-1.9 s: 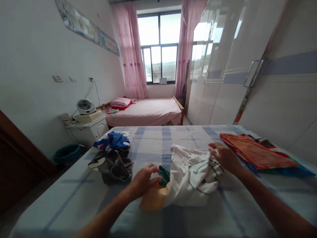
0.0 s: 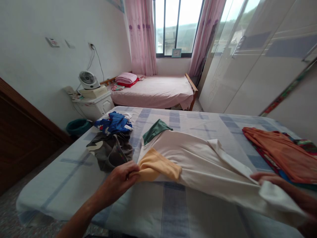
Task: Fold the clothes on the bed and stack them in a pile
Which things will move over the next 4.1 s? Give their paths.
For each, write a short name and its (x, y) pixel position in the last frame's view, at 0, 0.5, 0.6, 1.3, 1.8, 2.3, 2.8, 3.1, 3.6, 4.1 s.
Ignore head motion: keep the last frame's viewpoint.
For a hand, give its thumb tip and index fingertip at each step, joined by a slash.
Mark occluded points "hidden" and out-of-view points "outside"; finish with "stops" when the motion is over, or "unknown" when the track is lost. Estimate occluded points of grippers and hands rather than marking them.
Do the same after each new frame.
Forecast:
white smiley-face T-shirt: (198, 164) (200, 96) (207, 70) (188, 139) (186, 138) (196, 150) (191, 151) (185, 146) stops
left hand: (136, 174)/(137, 179) (139, 69)/(140, 70) (133, 57)/(136, 55) (145, 149)/(146, 141) (144, 145)/(142, 145) (136, 152)/(137, 154) (163, 134)/(164, 128) stops

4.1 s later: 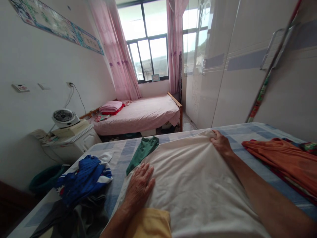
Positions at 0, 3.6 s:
white smiley-face T-shirt: (186, 185) (188, 176)
left hand: (153, 178)/(154, 168) (113, 180)/(113, 177)

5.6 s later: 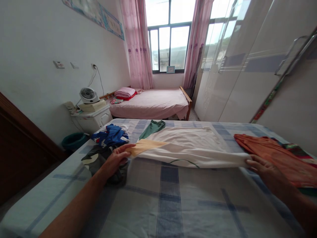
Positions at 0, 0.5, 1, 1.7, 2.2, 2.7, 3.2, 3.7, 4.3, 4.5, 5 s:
white smiley-face T-shirt: (182, 147) (185, 151) (183, 151) (181, 148) (183, 149) (182, 149) (181, 149) (178, 151) (169, 151) (169, 153) (173, 153)
left hand: (134, 154)/(137, 147) (132, 159)/(135, 155) (147, 148)/(153, 146) (144, 143)/(146, 141) (157, 162)/(160, 153) (158, 164)/(158, 151) (158, 163)/(158, 151) (150, 154)/(151, 155) (142, 146)/(138, 140) (142, 149)/(141, 141) (140, 148)/(142, 143)

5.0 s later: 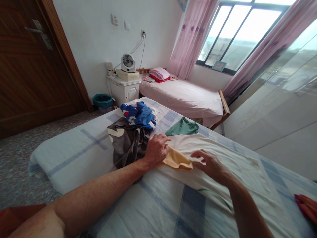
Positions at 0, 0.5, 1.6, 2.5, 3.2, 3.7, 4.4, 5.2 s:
white smiley-face T-shirt: (208, 175) (207, 177) (207, 170) (218, 181) (231, 186) (224, 183) (223, 182) (217, 181)
left hand: (167, 145)/(171, 141) (170, 155)/(172, 155) (177, 129)/(176, 126) (182, 143)/(181, 142) (184, 142)/(184, 139) (175, 144)/(173, 132) (174, 149)/(175, 141) (164, 143)/(157, 143)
right hand: (193, 160)/(191, 159) (202, 161)/(196, 163) (248, 162)/(242, 159) (279, 200)/(270, 194) (239, 178)/(232, 166) (202, 158)/(200, 150) (208, 165)/(206, 158) (207, 166)/(207, 154)

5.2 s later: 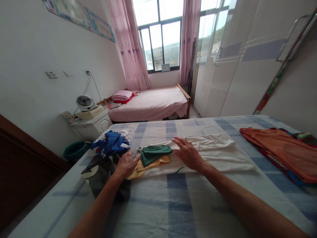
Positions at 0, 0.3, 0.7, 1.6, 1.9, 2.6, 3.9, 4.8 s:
white smiley-face T-shirt: (186, 156) (187, 156) (190, 155) (213, 153) (211, 154) (211, 147) (181, 166) (183, 166)
left hand: (140, 154)/(135, 158) (144, 156)/(140, 164) (150, 150)/(150, 148) (199, 157)/(197, 147) (191, 151)/(185, 141) (191, 144)/(193, 141) (158, 156)/(162, 155) (173, 145)/(174, 148)
right hand: (175, 150)/(172, 141) (169, 162)/(164, 154) (203, 147)/(198, 141) (229, 142)/(223, 135) (233, 140)/(230, 132) (224, 137)/(217, 134) (166, 149)/(165, 147) (174, 149)/(174, 148)

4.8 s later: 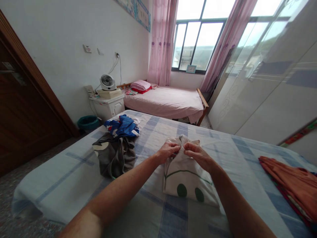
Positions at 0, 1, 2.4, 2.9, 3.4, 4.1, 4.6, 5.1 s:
white smiley-face T-shirt: (187, 171) (185, 170) (186, 168) (185, 168) (186, 167) (186, 166) (186, 164) (188, 161)
left hand: (184, 148)/(184, 151) (171, 144)/(172, 145) (171, 138)/(172, 137) (174, 136)/(171, 138) (168, 132)/(169, 129) (186, 172)/(185, 155) (183, 195)/(192, 181) (180, 175)/(185, 170)
right hand: (185, 151)/(184, 151) (182, 148)/(182, 148) (194, 146)/(195, 143) (195, 147)/(194, 144) (200, 146)/(200, 141) (188, 157)/(187, 146) (203, 168)/(201, 159) (198, 189)/(189, 185)

